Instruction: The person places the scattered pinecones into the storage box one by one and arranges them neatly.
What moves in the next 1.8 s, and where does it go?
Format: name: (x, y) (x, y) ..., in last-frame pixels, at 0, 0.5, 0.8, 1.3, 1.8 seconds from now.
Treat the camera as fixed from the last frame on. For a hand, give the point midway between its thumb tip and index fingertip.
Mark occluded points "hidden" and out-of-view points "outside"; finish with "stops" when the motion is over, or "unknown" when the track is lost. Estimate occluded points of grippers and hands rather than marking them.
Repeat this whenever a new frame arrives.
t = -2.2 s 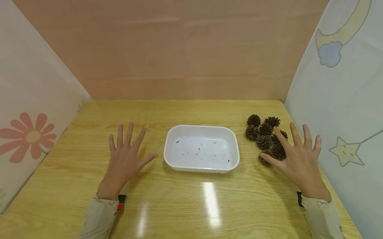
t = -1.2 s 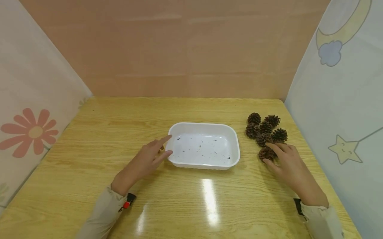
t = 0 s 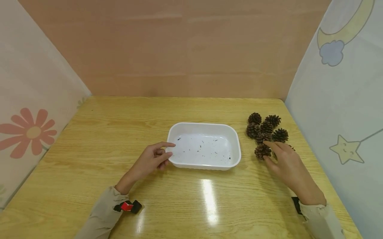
small brown pinecone: (263, 152) (259, 145) (255, 140) (247, 133) (240, 128)
right hand: (269, 151) (264, 145) (261, 138) (253, 131) (245, 126)

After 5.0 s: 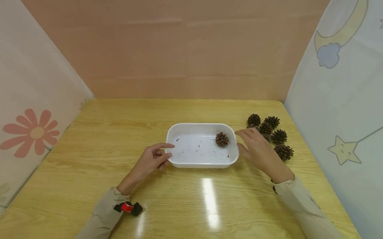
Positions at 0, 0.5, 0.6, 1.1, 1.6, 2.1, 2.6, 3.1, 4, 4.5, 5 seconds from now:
large brown pinecone: (284, 152) (284, 152) (284, 152) (284, 152) (283, 151) (283, 150) (282, 150) (281, 149) (260, 141) (254, 140) (239, 138)
right hand: (240, 140) (258, 140) (260, 139) (280, 140) (288, 148) (287, 150) (287, 150) (285, 148) (265, 142) (258, 141) (244, 140)

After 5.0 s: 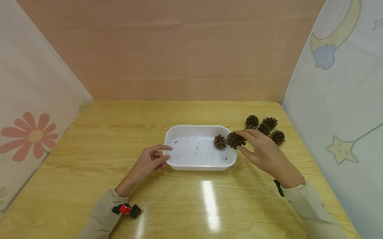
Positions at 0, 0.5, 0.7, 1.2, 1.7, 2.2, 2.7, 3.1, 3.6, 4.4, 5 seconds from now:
large brown pinecone: (236, 140) (230, 140) (227, 139) (224, 142) (220, 148) (220, 150) (222, 156) stops
right hand: (242, 142) (234, 142) (232, 141) (229, 143) (224, 148) (222, 151) (223, 155) (223, 155) (228, 152) (250, 135) (256, 131)

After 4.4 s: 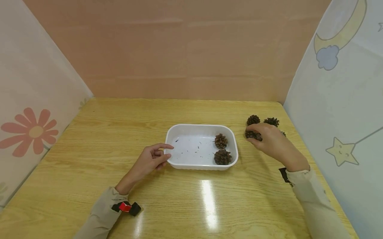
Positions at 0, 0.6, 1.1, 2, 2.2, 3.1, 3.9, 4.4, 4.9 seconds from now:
dark brown pinecone: (251, 134) (251, 134) (252, 133) (250, 134) (250, 134) (245, 133) (242, 130) (234, 127) (222, 126)
right hand: (251, 135) (257, 131) (254, 133) (254, 131) (254, 132) (247, 131) (245, 128) (237, 126) (225, 125)

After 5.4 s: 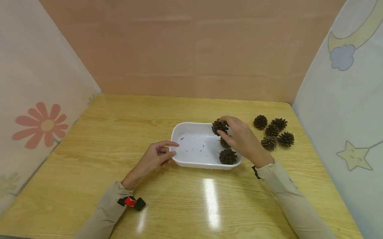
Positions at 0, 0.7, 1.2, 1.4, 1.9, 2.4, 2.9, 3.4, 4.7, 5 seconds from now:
dark brown pinecone: (220, 127) (214, 133) (213, 136) (214, 137) stops
right hand: (221, 126) (215, 134) (215, 137) (215, 138) (216, 138) (218, 137) (227, 132) (249, 137) (275, 142) (274, 144)

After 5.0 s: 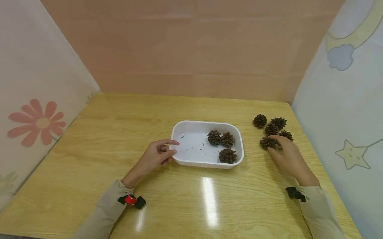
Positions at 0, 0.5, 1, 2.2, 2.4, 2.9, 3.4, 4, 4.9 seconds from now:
brown pinecone: (268, 143) (268, 145) (266, 145) (263, 141) (261, 139) (247, 131) (230, 126) (224, 131) (222, 138)
right hand: (274, 143) (273, 144) (272, 144) (266, 142) (264, 140) (250, 133) (232, 128) (228, 133) (220, 140)

